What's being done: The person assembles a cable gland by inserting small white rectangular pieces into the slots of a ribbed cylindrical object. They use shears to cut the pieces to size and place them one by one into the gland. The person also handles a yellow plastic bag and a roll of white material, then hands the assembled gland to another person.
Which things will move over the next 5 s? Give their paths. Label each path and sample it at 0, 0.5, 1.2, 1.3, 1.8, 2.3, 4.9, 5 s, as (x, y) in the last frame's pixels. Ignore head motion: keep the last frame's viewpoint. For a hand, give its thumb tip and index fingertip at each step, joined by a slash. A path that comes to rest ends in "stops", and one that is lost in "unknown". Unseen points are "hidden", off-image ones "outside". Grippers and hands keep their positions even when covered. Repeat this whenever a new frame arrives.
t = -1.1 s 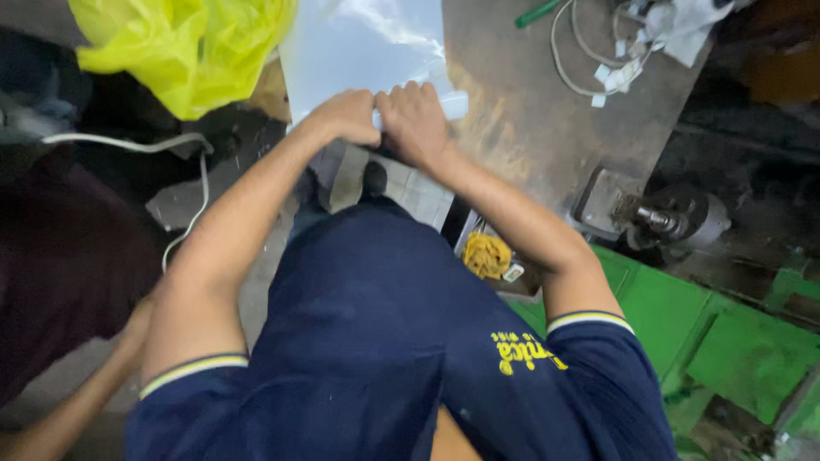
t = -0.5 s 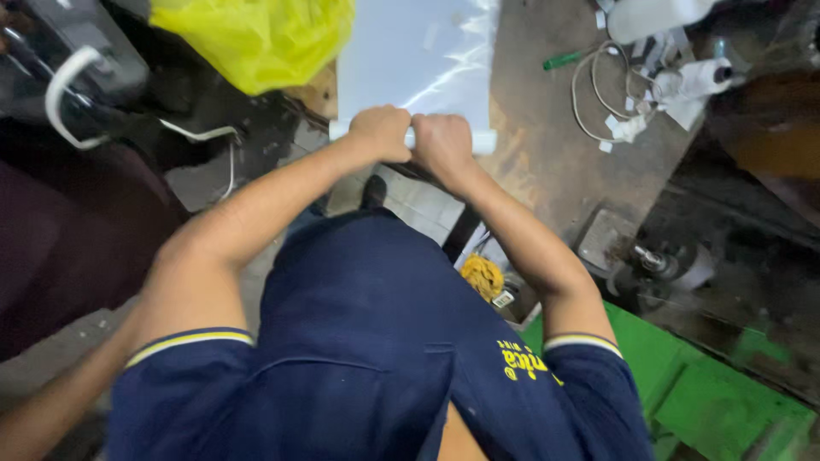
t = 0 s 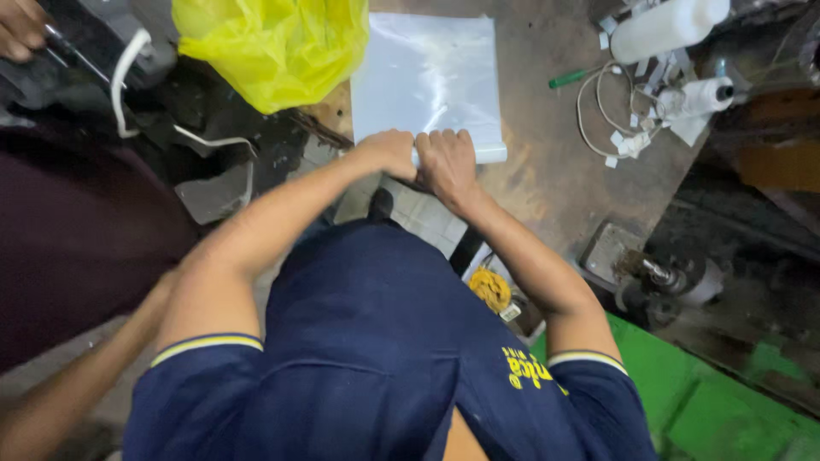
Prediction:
roll of translucent white plastic sheet: (423, 143) (422, 150) (408, 139) (414, 131) (420, 146) (500, 68) hidden hidden
left hand: (404, 171)/(402, 155) (407, 169)/(399, 151) (397, 150)/(396, 139) (397, 145)/(392, 135) (392, 144)/(389, 131) (417, 133)/(415, 109) (338, 248)/(311, 238) (328, 262)/(302, 254)
right hand: (415, 162)/(426, 148) (405, 167)/(423, 150) (407, 155)/(417, 139) (404, 143)/(411, 129) (398, 134)/(403, 119) (418, 84)/(473, 43) unknown

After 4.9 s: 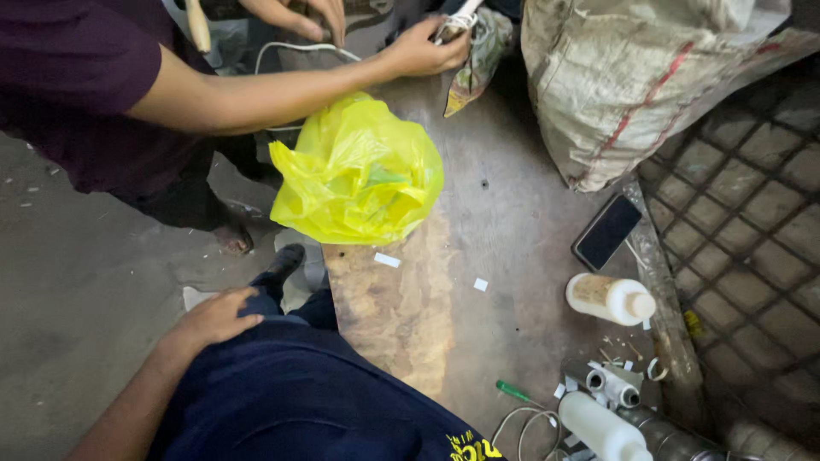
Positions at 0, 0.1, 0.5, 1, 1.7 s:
left hand: (257, 318)/(252, 289) (237, 317)/(231, 289) (208, 276)/(205, 256) outside/(5, 201) outside

